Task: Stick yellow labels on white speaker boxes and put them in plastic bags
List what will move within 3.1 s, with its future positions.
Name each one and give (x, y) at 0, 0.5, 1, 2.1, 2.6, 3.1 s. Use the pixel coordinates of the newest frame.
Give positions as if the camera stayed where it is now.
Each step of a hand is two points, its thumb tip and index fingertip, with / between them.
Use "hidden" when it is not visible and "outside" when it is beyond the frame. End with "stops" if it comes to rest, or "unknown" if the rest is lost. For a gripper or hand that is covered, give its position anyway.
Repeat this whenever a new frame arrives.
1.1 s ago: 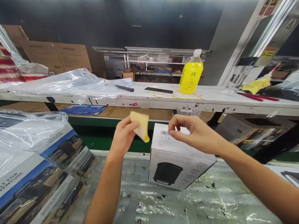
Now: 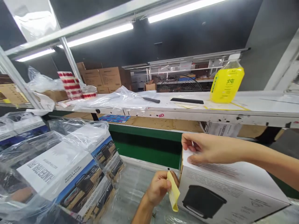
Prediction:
yellow label sheet: (173, 192) (127, 115) hidden (117, 74) (201, 110) hidden
clear plastic bag: (119, 100) (119, 100) (127, 101) (109, 78) (206, 66) hidden
left hand: (172, 184)/(173, 191) (134, 97)/(134, 109) (129, 94)/(126, 94) (117, 62)/(118, 63) (211, 79)/(213, 79) unknown

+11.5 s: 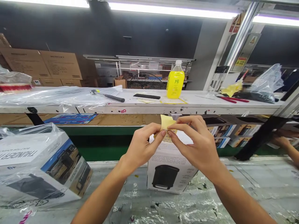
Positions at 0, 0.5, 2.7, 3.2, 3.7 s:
yellow label sheet: (167, 126) (168, 127) (88, 86) (80, 139) hidden
clear plastic bag: (61, 96) (61, 96) (42, 57) (113, 161) outside
left hand: (165, 132)/(166, 135) (159, 130)/(163, 134) (91, 65)/(92, 73) unknown
right hand: (172, 130)/(170, 129) (169, 131)/(168, 135) (102, 75)/(109, 86) (169, 129)/(171, 131) (192, 167)/(207, 177)

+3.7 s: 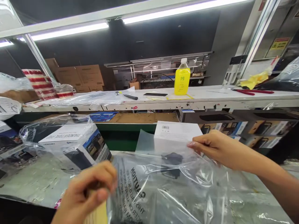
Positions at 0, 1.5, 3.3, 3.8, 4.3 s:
yellow label sheet: (97, 212) (158, 193) hidden (146, 164) (144, 178)
clear plastic bag: (168, 187) (181, 218) (150, 153) (159, 116) (176, 144)
left hand: (101, 179)/(108, 184) (184, 180)/(165, 188) unknown
right hand: (186, 147)/(201, 158) (202, 165)/(206, 171) (194, 133)/(191, 134) (192, 141)/(190, 139) (197, 164)/(189, 164)

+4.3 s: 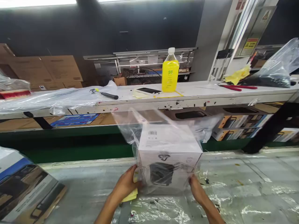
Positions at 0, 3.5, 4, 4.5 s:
yellow label sheet: (131, 193) (130, 179) (130, 184) (128, 139)
clear plastic bag: (166, 146) (33, 156) stops
white speaker box: hidden (163, 159) (176, 175) (179, 188)
white speaker box: hidden (160, 121) (178, 140) (164, 136)
left hand: (141, 185)/(141, 170) (142, 172)/(145, 149) (143, 182)/(148, 160) (125, 112)/(126, 132)

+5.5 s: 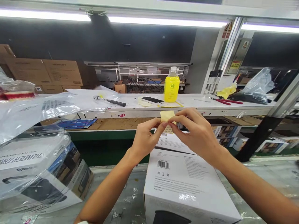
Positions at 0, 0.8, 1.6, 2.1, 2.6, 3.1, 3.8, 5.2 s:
yellow label sheet: (167, 121) (135, 139) (140, 134) (151, 132) (153, 132) (132, 158) (133, 169) hidden
white speaker box: (185, 190) (185, 190) (185, 190) (185, 190) (185, 190) (185, 190) (185, 190) (128, 184)
white speaker box: (175, 143) (175, 143) (175, 143) (175, 143) (175, 143) (175, 143) (175, 143) (135, 136)
left hand: (167, 123)/(166, 128) (132, 134)/(135, 136) (136, 132)/(139, 137) (150, 128)/(154, 131) (147, 129)/(150, 135) (129, 155)/(131, 153) (130, 162)/(136, 159) (15, 152)/(43, 141)
right hand: (172, 121)/(170, 122) (157, 140)/(158, 142) (159, 139)/(158, 143) (157, 127)/(154, 128) (159, 130)/(159, 134) (154, 178)/(156, 185) (151, 179)/(151, 185) unknown

